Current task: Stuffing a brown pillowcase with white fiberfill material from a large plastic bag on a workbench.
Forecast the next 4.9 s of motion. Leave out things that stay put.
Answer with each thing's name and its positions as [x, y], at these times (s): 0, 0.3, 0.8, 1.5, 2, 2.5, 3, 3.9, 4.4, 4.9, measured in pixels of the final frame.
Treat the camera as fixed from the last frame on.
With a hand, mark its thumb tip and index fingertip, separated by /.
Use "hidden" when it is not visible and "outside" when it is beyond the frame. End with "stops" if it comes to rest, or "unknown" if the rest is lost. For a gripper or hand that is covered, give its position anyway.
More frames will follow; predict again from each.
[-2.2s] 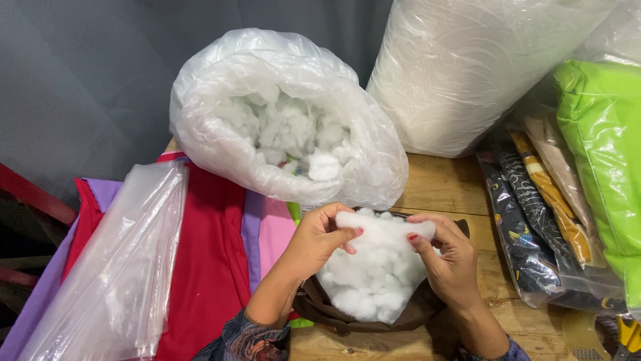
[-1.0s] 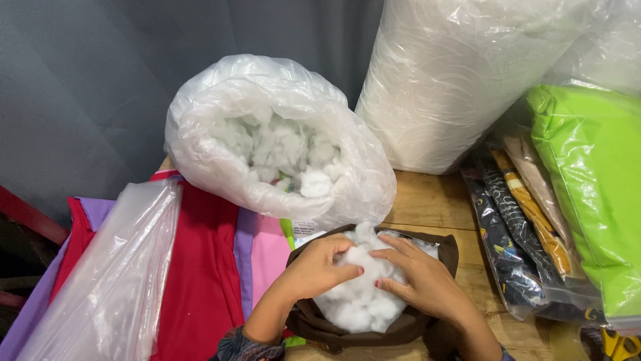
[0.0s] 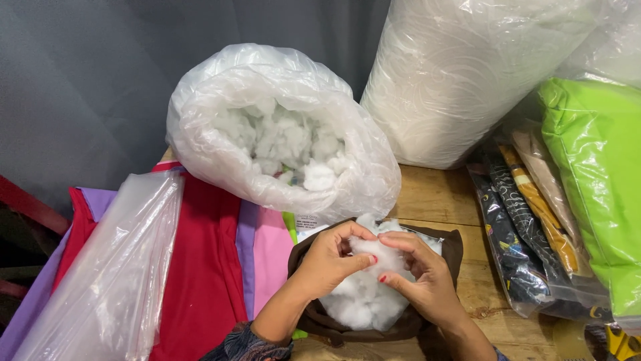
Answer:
small white fiberfill clump: [379, 258] [378, 259] [378, 263] [372, 245] hidden hidden hidden hidden hidden hidden
left hand: [375, 259]/[374, 242] [374, 261]/[370, 253] [365, 261]/[361, 251] [333, 242]/[337, 231] [363, 279]/[362, 277] [324, 289]/[332, 285] [345, 275]/[339, 259] [356, 306]/[354, 271] [335, 287]/[332, 276] [327, 287]/[350, 251]
right hand: [381, 276]/[383, 244] [389, 264]/[388, 261] [398, 262]/[398, 261] [413, 243]/[408, 230] [374, 296]/[367, 263] [385, 284]/[397, 256] [376, 259]/[379, 222] [387, 250]/[380, 226] [362, 283]/[357, 272] [378, 302]/[356, 252]

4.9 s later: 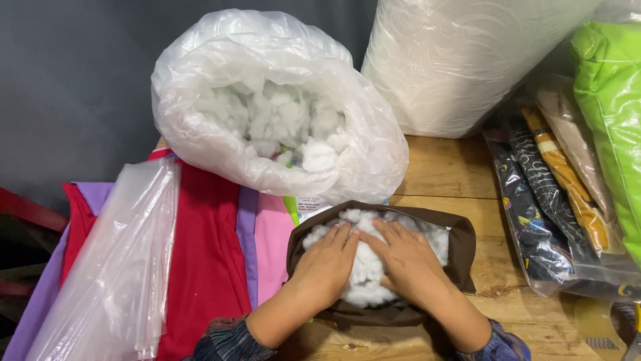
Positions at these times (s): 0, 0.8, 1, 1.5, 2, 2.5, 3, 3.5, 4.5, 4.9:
handful of white fiberfill: hidden hidden hidden hidden [300, 131] [314, 124] [344, 184] [349, 176] [359, 213] [331, 196]
left hand: [332, 269]/[355, 232] [381, 275]/[373, 230] [383, 273]/[375, 230] [296, 134]/[285, 106] [292, 141]/[294, 126] [312, 132]/[318, 126] [321, 178]/[330, 171] [307, 171]/[317, 171] [351, 219]/[372, 184] [345, 196]/[338, 186]
right hand: [386, 282]/[361, 232] [378, 270]/[376, 231] [384, 269]/[378, 231] [315, 150]/[311, 125] [311, 138]/[305, 123] [324, 137]/[311, 78] [369, 214]/[364, 171] [398, 186]/[399, 142] [379, 212]/[373, 206] [384, 203]/[380, 185]

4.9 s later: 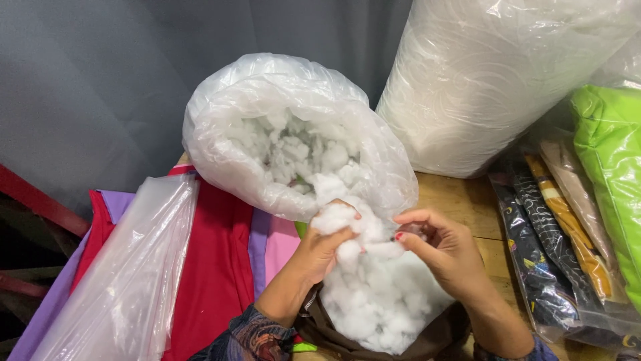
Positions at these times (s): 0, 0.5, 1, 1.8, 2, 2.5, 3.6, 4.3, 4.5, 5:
handful of white fiberfill: [349, 229] [342, 222] [328, 211] [364, 247] [366, 251] [342, 226] [374, 254] [341, 226] [341, 229] [367, 249]
left hand: [361, 230]/[356, 220] [351, 230]/[344, 220] [340, 218]/[328, 210] [368, 258]/[365, 245] [365, 260]/[367, 247] [348, 241]/[344, 227] [379, 273]/[378, 264] [359, 237]/[349, 228] [353, 241]/[344, 229] [368, 262]/[383, 247]
right hand: [399, 240]/[396, 222] [498, 229]/[516, 215] [377, 298]/[358, 280] [396, 265]/[392, 222] [400, 261]/[384, 224] [474, 258]/[468, 235] [391, 266]/[383, 261] [501, 248]/[503, 233] [411, 275]/[419, 256] [411, 272]/[403, 252]

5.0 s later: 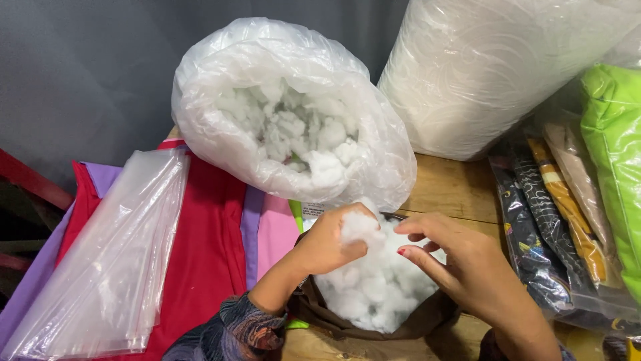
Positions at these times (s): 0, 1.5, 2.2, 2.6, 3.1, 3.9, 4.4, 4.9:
handful of white fiberfill: [361, 231] [370, 239] [330, 216] [338, 230] [360, 246] [361, 231] [361, 235] [357, 237]
left hand: [361, 244]/[377, 229] [365, 252]/[382, 224] [337, 221]/[333, 206] [345, 234]/[348, 212] [352, 256]/[388, 202] [356, 226]/[371, 201] [363, 231]/[359, 217] [367, 240]/[369, 221]
right hand: [405, 255]/[397, 234] [400, 230]/[394, 228] [402, 256]/[397, 239] [363, 295]/[338, 275] [398, 264]/[394, 233] [376, 257]/[370, 223] [424, 228]/[423, 228] [390, 239]/[387, 232]

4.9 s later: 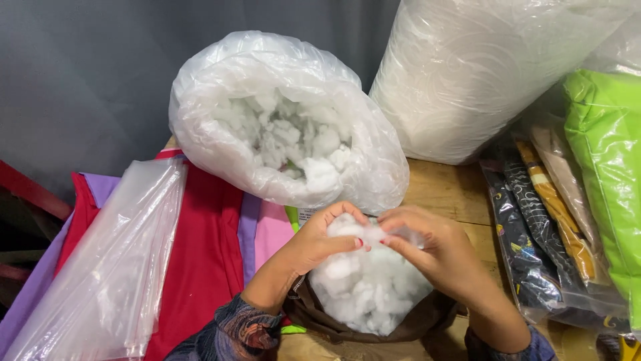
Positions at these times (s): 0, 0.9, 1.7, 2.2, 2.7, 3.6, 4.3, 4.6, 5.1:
handful of white fiberfill: [353, 241] [341, 245] [350, 268] [336, 255] [348, 262] [374, 258] [394, 259] stops
left hand: [362, 244]/[364, 225] [351, 245]/[351, 238] [344, 277]/[350, 276] [352, 252]/[347, 244] [372, 254]/[348, 262] [370, 244]/[357, 240] [389, 265]/[391, 243] [392, 272]/[392, 265] [388, 292]/[395, 229]
right hand: [384, 242]/[382, 236] [402, 229]/[397, 228] [392, 289]/[403, 269] [429, 269]/[417, 257] [429, 247]/[430, 246] [448, 262]/[452, 275] [416, 264]/[421, 258] [413, 269]/[409, 258] [422, 268]/[420, 231]

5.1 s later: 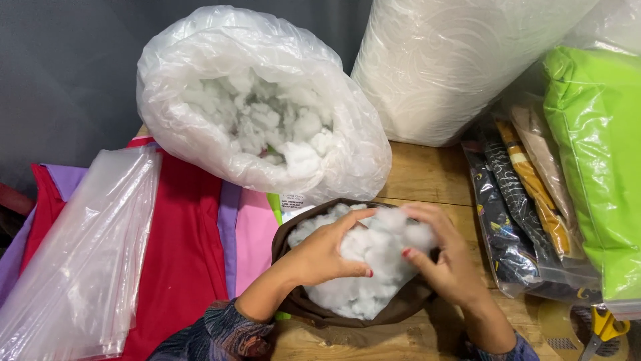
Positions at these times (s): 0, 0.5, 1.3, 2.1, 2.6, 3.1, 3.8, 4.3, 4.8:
handful of white fiberfill: [381, 241] [335, 241] [335, 246] [349, 245] [346, 244] [324, 236] [361, 249] [319, 231] [346, 254]
left hand: [371, 275]/[377, 212] [342, 258]/[357, 206] [331, 254]/[352, 210] [334, 263]/[371, 229] [335, 255]/[348, 243] [322, 236]/[331, 222] [375, 266]/[355, 251] [341, 240]/[323, 227] [345, 269]/[346, 252]
right hand: [404, 249]/[402, 213] [371, 270]/[367, 248] [366, 259]/[365, 256] [372, 258]/[372, 244] [414, 239]/[421, 227] [474, 224]/[484, 210] [391, 261]/[393, 252] [452, 223]/[463, 219] [369, 276]/[360, 244]

